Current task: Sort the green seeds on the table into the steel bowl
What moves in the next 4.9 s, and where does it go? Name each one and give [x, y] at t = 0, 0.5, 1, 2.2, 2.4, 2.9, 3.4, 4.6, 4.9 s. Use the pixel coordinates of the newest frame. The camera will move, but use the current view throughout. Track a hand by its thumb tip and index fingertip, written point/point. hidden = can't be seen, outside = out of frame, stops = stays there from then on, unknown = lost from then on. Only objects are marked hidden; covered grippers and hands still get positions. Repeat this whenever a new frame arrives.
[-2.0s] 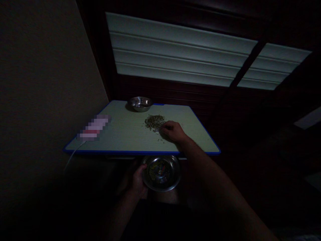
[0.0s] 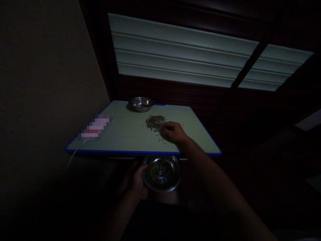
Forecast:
clear plastic spoon: [161, 129] [159, 130] [157, 131] [170, 133] [168, 132] [170, 136] [170, 138] [171, 131] [171, 134]
right hand: [163, 130]/[162, 131] [163, 131]/[161, 131] [161, 132]/[159, 132] [174, 136]/[174, 133] [171, 134]/[172, 132] [175, 140]/[176, 136] [175, 142]/[175, 138] [177, 133]/[178, 131] [177, 136]/[179, 133]

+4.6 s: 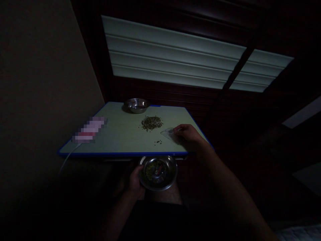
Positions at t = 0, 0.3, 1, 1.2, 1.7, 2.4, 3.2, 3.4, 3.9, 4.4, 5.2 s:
clear plastic spoon: [167, 132] [167, 134] [154, 141] [152, 143] [151, 146] [168, 133] [164, 120] [159, 122] [149, 133] [163, 130] [159, 124]
right hand: [173, 134]/[174, 131] [173, 136]/[174, 133] [159, 142]/[159, 138] [157, 145]/[156, 142] [156, 148]/[156, 144] [173, 135]/[173, 133] [168, 123]/[167, 120] [163, 124]/[163, 123] [154, 134]/[155, 134] [164, 130]/[165, 132] [162, 125]/[163, 125]

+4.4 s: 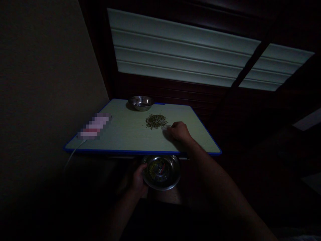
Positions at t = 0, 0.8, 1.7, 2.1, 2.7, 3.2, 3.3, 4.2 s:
clear plastic spoon: [167, 129] [163, 123] [160, 124] [160, 123] [160, 123] [160, 124] stops
right hand: [168, 129]/[169, 131] [166, 124]/[167, 124] [164, 126]/[163, 125] [164, 126]/[163, 126] [164, 126]/[163, 126] [163, 126]/[162, 126] [163, 126]/[162, 126] [161, 128]/[160, 128]

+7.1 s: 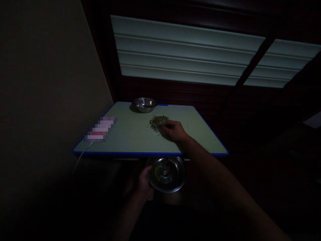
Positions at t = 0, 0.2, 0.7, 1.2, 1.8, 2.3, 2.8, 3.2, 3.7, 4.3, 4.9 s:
clear plastic spoon: [160, 125] [160, 125] [161, 125] [160, 125] [161, 125] [161, 125] [161, 125] [158, 128] [157, 132] [166, 122] [170, 123]
right hand: [163, 128]/[162, 128] [163, 127]/[162, 128] [163, 127]/[162, 126] [163, 127]/[161, 127] [163, 127]/[161, 127] [163, 127]/[162, 127] [163, 128]/[162, 127] [163, 129]/[161, 128] [161, 132]/[162, 131] [169, 123]/[169, 124] [175, 123]/[175, 124]

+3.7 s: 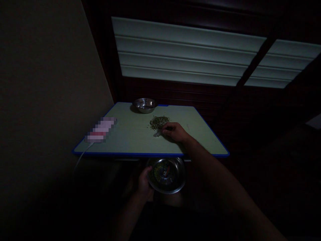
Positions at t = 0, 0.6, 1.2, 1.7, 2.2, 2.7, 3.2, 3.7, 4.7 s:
clear plastic spoon: [157, 133] [166, 123] [171, 123] [170, 126] [166, 127] [159, 133] [157, 143] [156, 147] [167, 124]
left hand: [152, 166]/[153, 164] [152, 166]/[154, 165] [152, 166]/[153, 165] [152, 166]/[154, 165] [152, 166]/[155, 165] [150, 165]/[153, 163] [146, 165]/[149, 161] [144, 165]/[146, 161] [153, 166]/[155, 165]
right hand: [162, 132]/[162, 132] [169, 124]/[170, 124] [175, 124]/[175, 125] [172, 127]/[172, 128] [168, 129]/[168, 131] [164, 134]/[164, 133] [161, 145]/[162, 143] [161, 149]/[162, 148] [170, 125]/[169, 125]

